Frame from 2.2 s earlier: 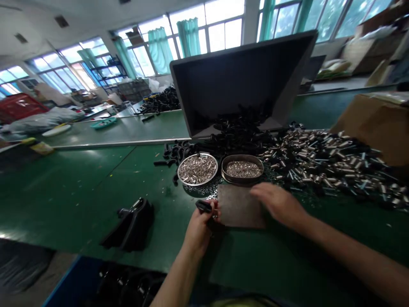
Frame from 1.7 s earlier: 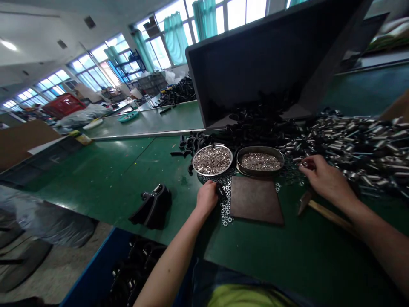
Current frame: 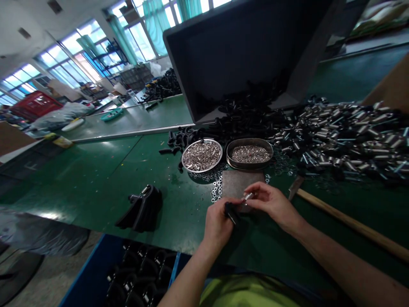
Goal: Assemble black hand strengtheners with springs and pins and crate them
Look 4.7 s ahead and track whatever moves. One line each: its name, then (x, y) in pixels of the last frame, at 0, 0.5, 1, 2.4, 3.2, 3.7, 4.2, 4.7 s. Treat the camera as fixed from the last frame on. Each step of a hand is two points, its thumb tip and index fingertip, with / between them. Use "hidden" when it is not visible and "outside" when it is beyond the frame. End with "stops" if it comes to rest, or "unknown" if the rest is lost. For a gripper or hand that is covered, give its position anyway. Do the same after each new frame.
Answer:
black plastic gripper handle: (231, 215) (241, 219) (243, 221) (232, 214) (225, 212) (218, 209) (220, 195) (234, 208)
steel coil spring: (248, 197) (247, 202) (253, 202) (240, 191) (220, 188) (209, 187) (224, 191) (238, 194)
wooden-handled hammer: (332, 213) (332, 213) (332, 213) (332, 213) (332, 213) (332, 213) (332, 213) (318, 204)
left hand: (243, 207)/(242, 205) (257, 214)/(249, 212) (257, 219)/(252, 220) (230, 190)/(243, 207) (221, 191)/(228, 204) (214, 191)/(218, 199) (234, 198)/(219, 189) (238, 208)/(234, 211)
right hand: (245, 201)/(245, 192) (249, 202)/(241, 201) (271, 177)/(270, 177) (281, 142)/(283, 138) (233, 197)/(233, 197) (226, 203)/(224, 194) (236, 185)/(233, 191) (311, 209)/(317, 204)

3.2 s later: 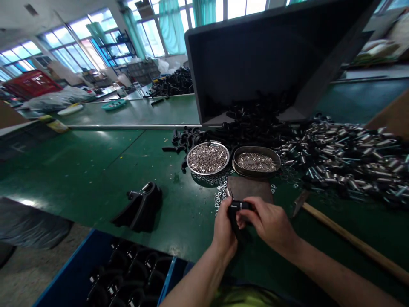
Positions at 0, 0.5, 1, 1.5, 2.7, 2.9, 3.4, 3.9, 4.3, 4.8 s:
black plastic gripper handle: (233, 219) (227, 216) (229, 201) (240, 216) (241, 206) stops
steel coil spring: (229, 194) (218, 191) (232, 197) (246, 202) (250, 196) stops
adjustment screw with black knob: (244, 206) (238, 205) (243, 198) hidden (244, 213) (244, 214) hidden hidden hidden hidden
wooden-handled hammer: (334, 227) (334, 227) (334, 227) (325, 220) (322, 215) (324, 215) (329, 215) stops
left hand: (230, 197)/(236, 211) (224, 197)/(226, 205) (244, 206)/(228, 195) (246, 216)/(239, 219) (235, 204)/(236, 199) (237, 205)/(237, 195) (251, 222)/(239, 198) (248, 220)/(240, 198) (248, 219)/(239, 199) (248, 219)/(244, 195)
right hand: (243, 205)/(241, 205) (236, 210)/(234, 201) (248, 193)/(242, 198) (316, 224)/(321, 219) (318, 220)/(310, 207) (267, 186)/(261, 185) (210, 160)/(211, 161) (236, 174)/(232, 176) (244, 196)/(236, 193) (261, 168)/(260, 168)

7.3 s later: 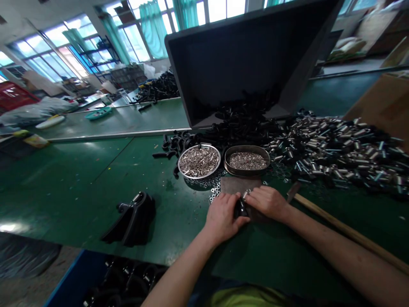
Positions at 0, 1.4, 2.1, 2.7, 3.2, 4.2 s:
black plastic gripper handle: (240, 209) (236, 203) (254, 206) (255, 206) (254, 233) (250, 237)
steel coil spring: (247, 194) (244, 196) (250, 189) (256, 184) (254, 199) (243, 209)
adjustment screw with black knob: hidden hidden (262, 198) (268, 196) (275, 226) hidden
black hooked gripper handle: hidden hidden hidden (173, 159) (226, 209) (225, 217)
wooden-handled hammer: (325, 215) (303, 203) (300, 197) stops
left hand: (250, 219)/(242, 196) (249, 212)/(234, 196) (175, 150)/(172, 147) (178, 153)/(173, 149) (262, 243)/(238, 206) (250, 237)/(227, 198)
right hand: (247, 200)/(247, 201) (304, 212)/(299, 197) (249, 194)/(246, 194) (253, 193)/(250, 189) (253, 216)/(247, 215) (234, 211)/(237, 217)

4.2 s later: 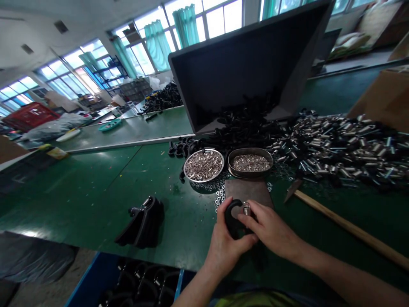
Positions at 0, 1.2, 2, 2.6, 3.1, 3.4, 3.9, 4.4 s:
black plastic gripper handle: (254, 237) (247, 223) (247, 223) (247, 225) (248, 224) (248, 224) (245, 223) hidden
steel coil spring: (247, 210) (240, 199) (240, 199) (240, 198) (239, 198) (239, 199) (240, 199) hidden
black hooked gripper handle: (230, 218) (228, 217) (228, 217) (232, 197) (233, 195) (233, 197) (231, 200) hidden
wooden-handled hammer: (328, 214) (328, 214) (328, 214) (300, 203) (279, 194) (263, 201) (295, 216) (310, 199)
left hand: (254, 237)/(231, 199) (203, 168)/(205, 169) (226, 207)/(225, 208) (236, 203)/(235, 205) (241, 206)/(238, 206) (239, 208)/(237, 206) (230, 216)/(236, 205) unknown
right hand: (238, 211)/(242, 217) (210, 168)/(209, 170) (240, 187)/(237, 187) (270, 198)/(269, 190) (285, 197)/(275, 189) (268, 201)/(257, 195) (300, 221)/(289, 204) (259, 169)/(256, 170)

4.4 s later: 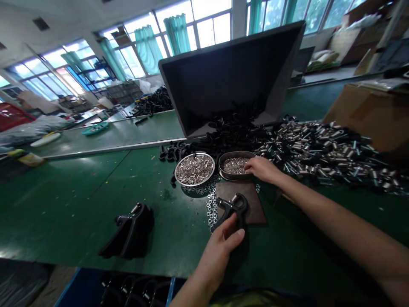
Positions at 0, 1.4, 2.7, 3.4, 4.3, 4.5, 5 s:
black plastic gripper handle: hidden (223, 215) hidden (228, 202) (225, 209) (224, 208) (184, 200)
steel coil spring: hidden (234, 198) (236, 198) hidden hidden (233, 199) (193, 189)
black hooked gripper handle: hidden (241, 222) (240, 219) (243, 221) (243, 223) (243, 221) (198, 208)
wooden-handled hammer: (286, 196) (286, 196) hidden (253, 201) (253, 213) (261, 210) hidden
right hand: (248, 171)/(244, 172) (241, 190)/(240, 191) (257, 196)/(254, 191) (263, 199)/(252, 189) (264, 215)/(250, 202) (266, 212)/(251, 196) unknown

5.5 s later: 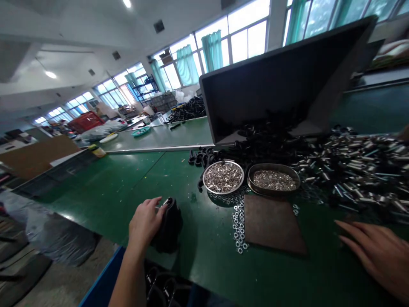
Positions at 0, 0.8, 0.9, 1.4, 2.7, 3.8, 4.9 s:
black plastic gripper handle: hidden (245, 148) (241, 143) (213, 198) (247, 229) (275, 262) (273, 248)
left hand: (166, 203)/(163, 200) (246, 153)/(247, 148) (246, 145)/(244, 140) (215, 182)/(214, 180) (271, 238)/(263, 231) (303, 272)/(289, 259) (280, 231)/(283, 247)
right hand: (343, 240)/(334, 228) (338, 217)/(325, 210) (340, 201)/(329, 198) (322, 173)/(326, 172) (275, 238)/(273, 234) (285, 220)/(279, 219) (289, 217)/(284, 220)

